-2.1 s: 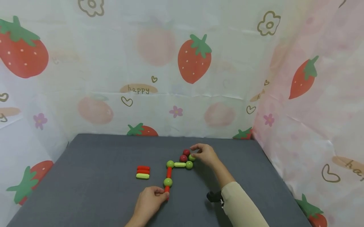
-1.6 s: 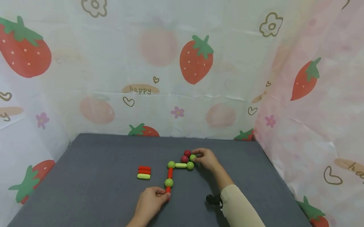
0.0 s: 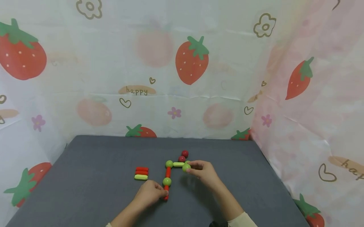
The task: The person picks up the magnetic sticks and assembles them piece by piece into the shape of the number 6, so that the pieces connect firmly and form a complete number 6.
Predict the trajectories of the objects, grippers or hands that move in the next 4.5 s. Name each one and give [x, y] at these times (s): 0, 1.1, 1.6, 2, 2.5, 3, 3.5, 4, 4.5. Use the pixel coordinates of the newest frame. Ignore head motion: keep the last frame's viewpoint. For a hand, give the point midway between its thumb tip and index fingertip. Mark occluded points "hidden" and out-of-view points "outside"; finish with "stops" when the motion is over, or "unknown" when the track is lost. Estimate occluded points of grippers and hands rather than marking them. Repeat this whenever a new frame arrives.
green magnetic ball: [187, 168] [172, 200] [169, 204] stops
left hand: [166, 189] [166, 187] [168, 186] [168, 186] [168, 186] [167, 186] [158, 175] [143, 173] [142, 174]
right hand: [184, 163] [171, 192] [168, 195] stops

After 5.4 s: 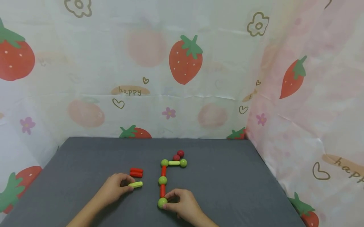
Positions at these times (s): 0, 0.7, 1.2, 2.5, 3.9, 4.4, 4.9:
yellow-green magnetic stick: [136, 185] [147, 209] [158, 216] [162, 216] [162, 217] [162, 217] [165, 209]
left hand: [136, 181] [146, 203] [156, 209] [159, 199] stops
right hand: [163, 197] [162, 196] [163, 196] [162, 196] [163, 210] [163, 211] [166, 203]

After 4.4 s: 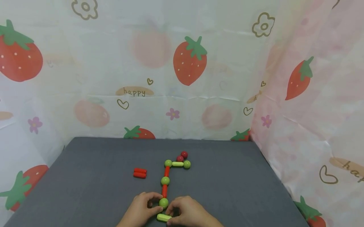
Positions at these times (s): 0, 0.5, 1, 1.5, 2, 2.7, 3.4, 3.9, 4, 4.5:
yellow-green magnetic stick: [165, 218] [168, 210] [176, 183] [178, 180] [176, 181] [175, 182] stops
right hand: [166, 212] [170, 204] [177, 180] [178, 175] [176, 176] [175, 176] [171, 167] [152, 159] [149, 159] [144, 164]

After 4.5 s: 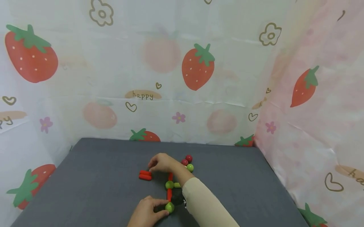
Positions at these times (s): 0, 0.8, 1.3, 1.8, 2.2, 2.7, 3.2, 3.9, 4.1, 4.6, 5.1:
red magnetic stick: [146, 173] [145, 172] [149, 165] [160, 168] [174, 180] [182, 196] [185, 202] [182, 207] stops
left hand: [170, 201] [169, 201] [170, 202] [170, 202] [170, 202] [170, 201] [170, 201] [170, 202] [170, 202] [170, 200] [171, 182]
right hand: [150, 166] [148, 168] [151, 162] [163, 165] [175, 177] [182, 191] [185, 196] [182, 200] stops

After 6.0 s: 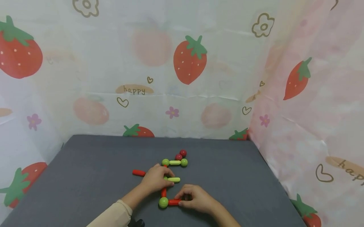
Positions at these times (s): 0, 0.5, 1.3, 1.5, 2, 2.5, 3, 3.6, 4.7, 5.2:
red magnetic ball: [183, 153] [183, 153] [183, 153] [183, 153] [183, 153] [182, 152] [182, 146] [183, 162] [184, 180] [183, 179]
right hand: [175, 195] [177, 190] [182, 146] [182, 146] [180, 149] [180, 149] [180, 143] [182, 158] [182, 173] [181, 174]

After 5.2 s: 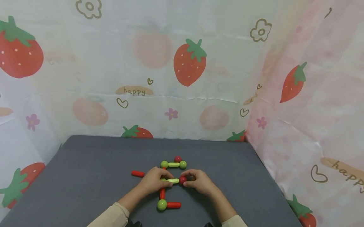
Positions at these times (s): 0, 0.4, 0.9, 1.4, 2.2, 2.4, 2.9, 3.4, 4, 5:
red magnetic stick: [138, 173] [138, 173] hidden hidden [138, 173] [139, 174] [153, 173] [167, 182] [173, 189] [174, 192]
left hand: [172, 177] [171, 175] [161, 169] [147, 167] [142, 170] [143, 170] [156, 171] [169, 178] [174, 185] [173, 182]

